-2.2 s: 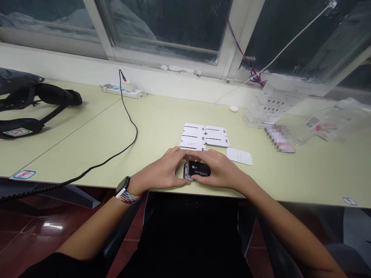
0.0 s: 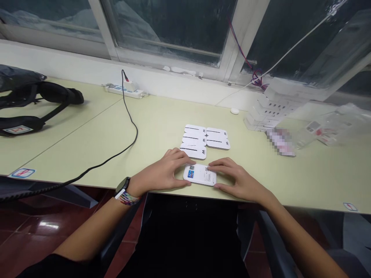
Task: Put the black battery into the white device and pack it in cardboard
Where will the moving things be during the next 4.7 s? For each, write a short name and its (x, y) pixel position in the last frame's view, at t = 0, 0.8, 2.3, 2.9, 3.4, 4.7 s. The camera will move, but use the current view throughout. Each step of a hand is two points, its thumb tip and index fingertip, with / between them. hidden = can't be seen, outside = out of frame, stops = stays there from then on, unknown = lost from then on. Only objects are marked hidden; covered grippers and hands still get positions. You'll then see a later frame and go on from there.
white pocket Wi-Fi device: (200, 175) (201, 174) (204, 177) (204, 177) (206, 175) (216, 126)
left hand: (191, 183)/(198, 166) (192, 179)/(199, 168) (196, 177)/(202, 176) (194, 181)/(194, 181) (195, 177)/(205, 173) (195, 186)/(203, 164)
right hand: (214, 185)/(206, 170) (213, 184)/(206, 169) (216, 179)/(209, 175) (211, 184)/(214, 183) (213, 181)/(205, 171) (220, 127)/(214, 126)

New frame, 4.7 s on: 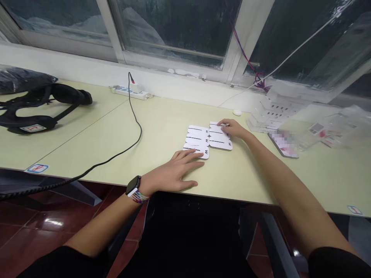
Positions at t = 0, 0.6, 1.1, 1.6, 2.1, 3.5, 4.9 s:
white pocket Wi-Fi device: (197, 151) (197, 151) (197, 151) (197, 151) (197, 151) (196, 165) (196, 170)
white pocket Wi-Fi device: (219, 134) (219, 135) (220, 142) stops
white pocket Wi-Fi device: (220, 144) (220, 145) (221, 153) stops
left hand: (198, 185)/(206, 164) (198, 184)/(206, 163) (197, 184)/(206, 163) (198, 184)/(206, 163) (198, 185)/(206, 164) (194, 161)/(197, 158) (193, 178)/(198, 165)
right hand: (223, 128)/(217, 126) (214, 132)/(214, 125) (214, 137)/(215, 130) (214, 140)/(214, 132) (213, 140)/(212, 133) (205, 167)/(199, 157) (208, 173)/(205, 173)

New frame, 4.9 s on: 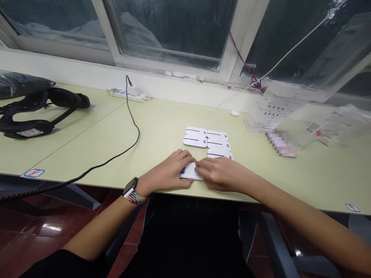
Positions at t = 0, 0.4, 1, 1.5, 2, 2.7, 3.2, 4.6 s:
black battery: hidden hidden hidden hidden hidden (190, 167) (190, 167) (201, 164)
white back cover: (194, 171) (191, 171) (192, 170) (194, 170) (192, 168) (222, 141) stops
left hand: (191, 179)/(197, 167) (190, 180)/(194, 167) (189, 181)/(195, 167) (190, 182)/(194, 167) (192, 181)/(195, 163) (187, 178)/(192, 154) (186, 177)/(188, 154) (186, 179)/(189, 147)
right hand: (206, 175)/(203, 174) (205, 171)/(200, 172) (204, 173)/(200, 174) (204, 177)/(198, 172) (205, 171)/(195, 171) (232, 143)/(226, 138) (209, 150)/(207, 153) (197, 170)/(203, 163)

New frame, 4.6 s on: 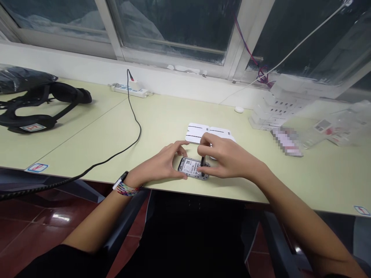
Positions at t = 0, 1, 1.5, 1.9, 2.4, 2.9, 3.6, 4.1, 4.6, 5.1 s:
black battery: (203, 162) (217, 166) (218, 166) (206, 160) (195, 162) (194, 165) (195, 167) hidden hidden hidden
white back cover: (225, 137) (225, 137) (225, 137) (225, 137) (225, 137) (225, 137) (219, 141) (194, 165) stops
left hand: (187, 177)/(191, 144) (182, 176)/(191, 152) (183, 176)/(191, 153) (182, 175)/(191, 153) (184, 176)/(192, 152) (184, 176)/(191, 150) (184, 175)/(190, 147) (185, 177)/(192, 159) stops
right hand: (199, 168)/(206, 161) (225, 173)/(228, 162) (225, 172)/(228, 161) (208, 165)/(210, 148) (189, 172)/(182, 154) (193, 170)/(186, 173) (221, 144)/(218, 143) (198, 163)/(195, 156) (203, 175)/(195, 164) (202, 175)/(195, 166)

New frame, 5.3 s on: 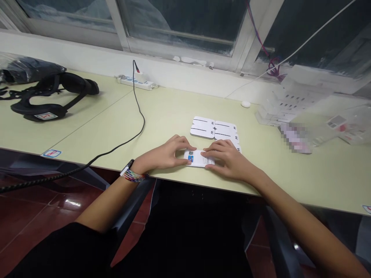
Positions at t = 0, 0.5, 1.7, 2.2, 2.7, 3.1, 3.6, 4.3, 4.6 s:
white pocket Wi-Fi device: (199, 159) (200, 158) (201, 158) (194, 158) (206, 113) (204, 116) (203, 118) stops
white pocket Wi-Fi device: (202, 131) (202, 131) (202, 131) (202, 131) (202, 131) (202, 131) (201, 138) (202, 143) (202, 142)
white pocket Wi-Fi device: (203, 121) (203, 121) (203, 121) (203, 121) (203, 121) (203, 123) (202, 127) stops
left hand: (193, 162)/(199, 151) (192, 165)/(197, 149) (191, 162)/(193, 163) (180, 147)/(194, 142) (181, 143)/(187, 134) (202, 134)/(206, 123) (200, 138)/(204, 127) (201, 143)/(205, 132) (198, 152)/(207, 147)
right hand: (206, 167)/(200, 158) (207, 169)/(205, 151) (209, 164)/(206, 162) (196, 167)/(192, 155) (208, 118)/(206, 113) (207, 116)/(203, 114) (207, 120)/(203, 118) (208, 124)/(204, 122) (210, 123)/(205, 123)

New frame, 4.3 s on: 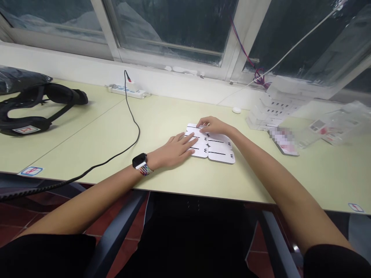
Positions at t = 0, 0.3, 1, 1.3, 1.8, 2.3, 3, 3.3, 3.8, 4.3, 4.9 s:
white pocket Wi-Fi device: (196, 151) (196, 151) (188, 161) (188, 160) (187, 161) (185, 161) (187, 163) (187, 164) (189, 165) (188, 161) (187, 161)
white back cover: hidden hidden (189, 161) (188, 160) (187, 160) (184, 160) (186, 162) (187, 162) (194, 151) (220, 139) (222, 140)
left hand: (195, 152)/(199, 140) (193, 160)/(201, 155) (192, 157)/(195, 154) (187, 168)/(199, 148) (185, 170)/(198, 150) (184, 170)/(197, 149) (186, 170)/(197, 146) (186, 173)/(197, 147) (193, 173)/(195, 137) (183, 170)/(191, 150) (181, 170)/(188, 146)
right hand: (201, 131)/(197, 130) (204, 131)/(199, 131) (201, 167)/(192, 160) (198, 167)/(193, 162) (197, 165)/(198, 165) (197, 163)/(194, 163) (198, 169)/(192, 165) (199, 167)/(195, 166) (211, 149)/(209, 153) (230, 144)/(228, 135) (271, 132)/(268, 131)

